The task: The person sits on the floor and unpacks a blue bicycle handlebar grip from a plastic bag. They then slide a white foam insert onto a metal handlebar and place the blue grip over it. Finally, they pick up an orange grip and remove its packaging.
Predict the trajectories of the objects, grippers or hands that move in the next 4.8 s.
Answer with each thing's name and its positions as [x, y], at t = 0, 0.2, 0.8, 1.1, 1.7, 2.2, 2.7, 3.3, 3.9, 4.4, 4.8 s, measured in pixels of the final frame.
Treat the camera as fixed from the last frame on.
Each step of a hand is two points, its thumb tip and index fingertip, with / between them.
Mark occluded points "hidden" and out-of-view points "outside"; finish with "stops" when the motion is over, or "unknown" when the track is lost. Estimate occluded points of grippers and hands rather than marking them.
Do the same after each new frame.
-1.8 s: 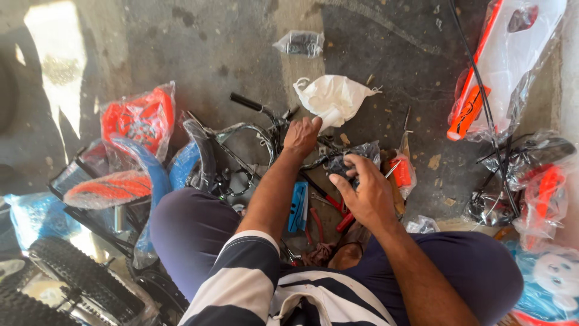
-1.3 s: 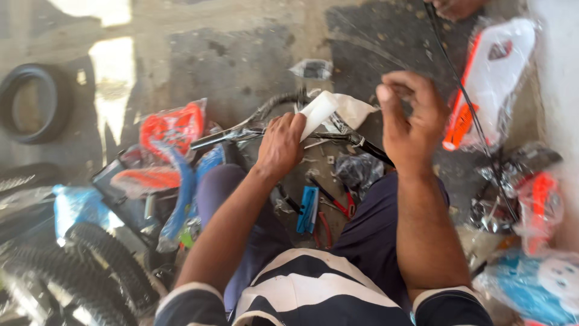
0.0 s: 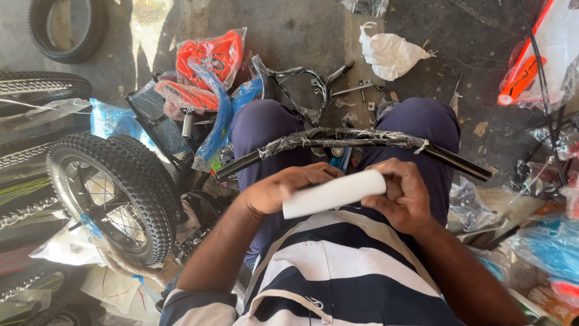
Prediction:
white foam tube: [334, 194] [344, 181] [365, 159] [356, 145] [363, 144] [350, 147] [349, 144] [351, 147] [351, 149] [366, 149] [368, 152]
black metal handlebar: [339, 137] [339, 137] [339, 137] [339, 137] [339, 137] [337, 136] [338, 136] [347, 131] [339, 130] [354, 127] [364, 128]
left hand: [298, 198]/[339, 190] [290, 194]/[334, 185] [324, 169]/[314, 154] [324, 151]/[315, 136] [329, 157]/[326, 134] [328, 157]/[329, 135] [329, 144]/[333, 132] [332, 156]/[336, 126] [330, 142]/[319, 132] [352, 151]/[354, 135] [362, 173]/[358, 144]
right hand: [369, 197]/[380, 169] [386, 178]/[393, 166] [402, 160]/[409, 152] [389, 158]/[396, 151] [393, 151]/[397, 144] [363, 164]/[375, 142] [349, 157]/[358, 120] [352, 170]/[358, 138] [349, 160]/[357, 135] [368, 158]/[377, 130] [368, 163]/[382, 126]

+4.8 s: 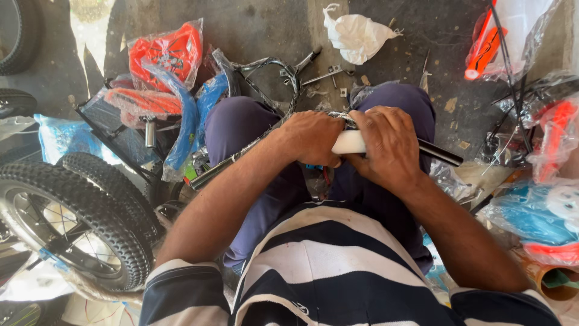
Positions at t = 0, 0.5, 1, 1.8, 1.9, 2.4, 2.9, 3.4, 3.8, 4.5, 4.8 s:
white foam tube: [344, 142] [338, 138] [329, 140] [334, 146] [330, 157] [326, 153] [342, 149] [338, 154] hidden hidden hidden
black metal handlebar: [337, 120] [333, 118] [329, 119] [335, 130] [335, 139] [326, 133] [346, 130] [238, 166] [238, 166] [238, 166] [269, 144]
blue printed grip cover: [317, 161] [317, 161] [317, 161] [317, 161] [317, 161] [317, 161] [334, 131] [365, 81] [327, 126] [323, 145] [311, 147]
left hand: [339, 164]/[332, 134] [330, 143]/[328, 126] [325, 157]/[315, 130] [338, 164]/[323, 135] [336, 175]/[322, 138] [235, 166]/[223, 165] [239, 149]/[231, 149] [373, 147]/[371, 95] [296, 129]/[309, 105] [286, 168]/[290, 164] [289, 168]/[294, 169]
right hand: [344, 153]/[355, 114] [350, 157]/[354, 120] [350, 143]/[347, 124] [430, 148]/[449, 131] [526, 161]/[524, 149] [431, 123]/[438, 129] [438, 113]/[444, 122] [433, 122]/[438, 114] [397, 128]/[366, 88] [319, 127]/[314, 110] [306, 176]/[309, 131]

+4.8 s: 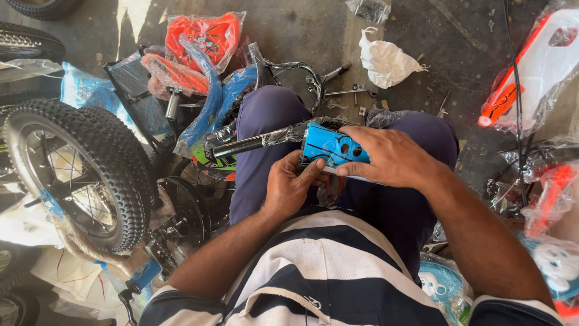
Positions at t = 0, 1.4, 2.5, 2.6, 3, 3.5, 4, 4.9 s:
black metal handlebar: [321, 126] [316, 132] [339, 125] [341, 122] [360, 120] [358, 118] [362, 118] [364, 119]
blue printed grip cover: [337, 150] [338, 151] [343, 148] [346, 148] [366, 153] stops
left hand: [321, 161]/[323, 164] [322, 160]/[326, 157] [328, 166]/[330, 157] [330, 161]/[329, 155] [334, 163]/[333, 157] [337, 161]/[331, 154] [335, 153]/[329, 148] [340, 147]/[345, 134]
right hand: [339, 171]/[346, 131] [334, 153]/[335, 120] [356, 160]/[351, 147] [358, 166]/[356, 150] [384, 172]/[393, 163] [387, 170]/[397, 162] [388, 160]/[399, 158] [395, 152]/[404, 141]

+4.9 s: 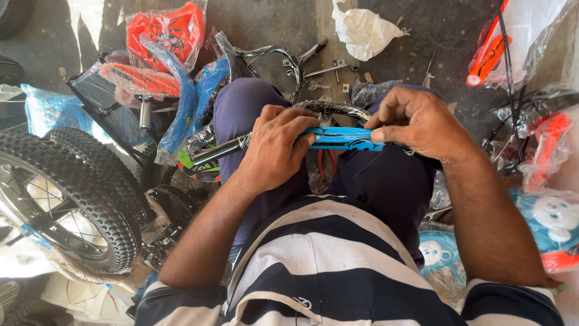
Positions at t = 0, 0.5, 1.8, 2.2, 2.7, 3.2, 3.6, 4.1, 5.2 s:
black metal handlebar: [329, 109] [330, 108] outside [305, 34] [294, 39] [302, 18] [438, 43] [490, 99] [475, 106]
blue printed grip cover: [342, 139] [340, 139] outside [356, 59] [347, 59] [370, 27] [504, 35] [504, 122] [497, 118]
orange printed grip cover: [488, 60] [488, 60] [488, 60] [488, 60] [488, 60] [488, 60] [488, 60] [488, 60] [529, 30]
left hand: [314, 137]/[317, 123] [312, 152]/[315, 118] [392, 12]/outside outside [357, 20]/[369, 23] [372, 14]/[363, 3] [256, 58]/[251, 52] [222, 65]/[218, 65] [227, 107]/[211, 102]
right hand: [373, 133]/[382, 119] [358, 157]/[359, 130] [348, 142]/[364, 104] [366, 159]/[380, 127] [363, 157]/[374, 123] [383, 139]/[399, 106] [474, 127]/[498, 110] [463, 153]/[473, 146] [451, 84]/[470, 63]

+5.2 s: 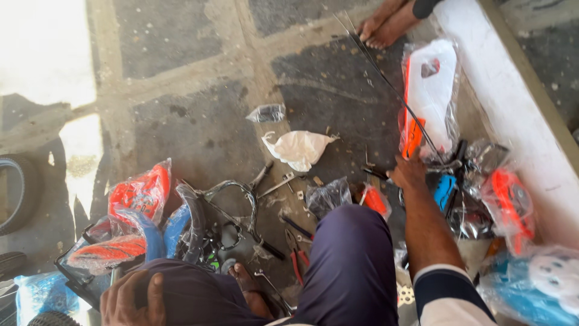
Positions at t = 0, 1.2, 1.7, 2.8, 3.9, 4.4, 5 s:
orange printed grip cover: [413, 138] [405, 143] [287, 209] [220, 292] [228, 283] [242, 275] [251, 261]
white foam tube: hidden hidden hidden [264, 213] [254, 220] [262, 217] [261, 213]
left hand: [160, 274]/[144, 274] [154, 285]/[140, 283] [233, 249]/[229, 229] [253, 241]/[257, 229] [244, 238]/[248, 229] [245, 225]/[253, 224] [251, 225]/[258, 222]
right hand: [387, 173]/[395, 153] [379, 168]/[393, 150] [350, 212]/[345, 195] [266, 239]/[265, 224] [253, 248]/[258, 220] [255, 246]/[255, 226] [254, 243]/[253, 225]

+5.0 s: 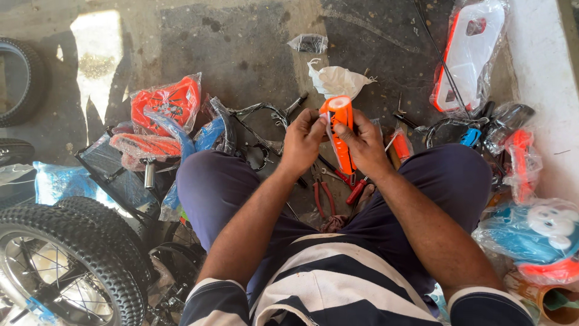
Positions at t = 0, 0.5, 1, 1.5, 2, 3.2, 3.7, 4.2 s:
orange printed grip cover: [342, 134] [342, 124] [344, 120] [343, 120] [342, 115] [323, 178] stops
white foam tube: [339, 103] [340, 94] [348, 90] [350, 85] [363, 82] [356, 144] [347, 140] [355, 150]
left hand: [322, 119]/[326, 120] [328, 119]/[326, 121] [329, 115]/[322, 115] [329, 117]/[326, 121] [324, 109]/[320, 112] [341, 126]/[341, 115] [338, 127]/[340, 123] [342, 150]/[347, 134]
right hand: [337, 125]/[333, 112] [332, 125]/[338, 109] [332, 124]/[341, 109] [339, 113]/[341, 104] [344, 119]/[350, 95] [364, 136]/[347, 148] [341, 158]/[354, 129] [349, 162]/[353, 134]

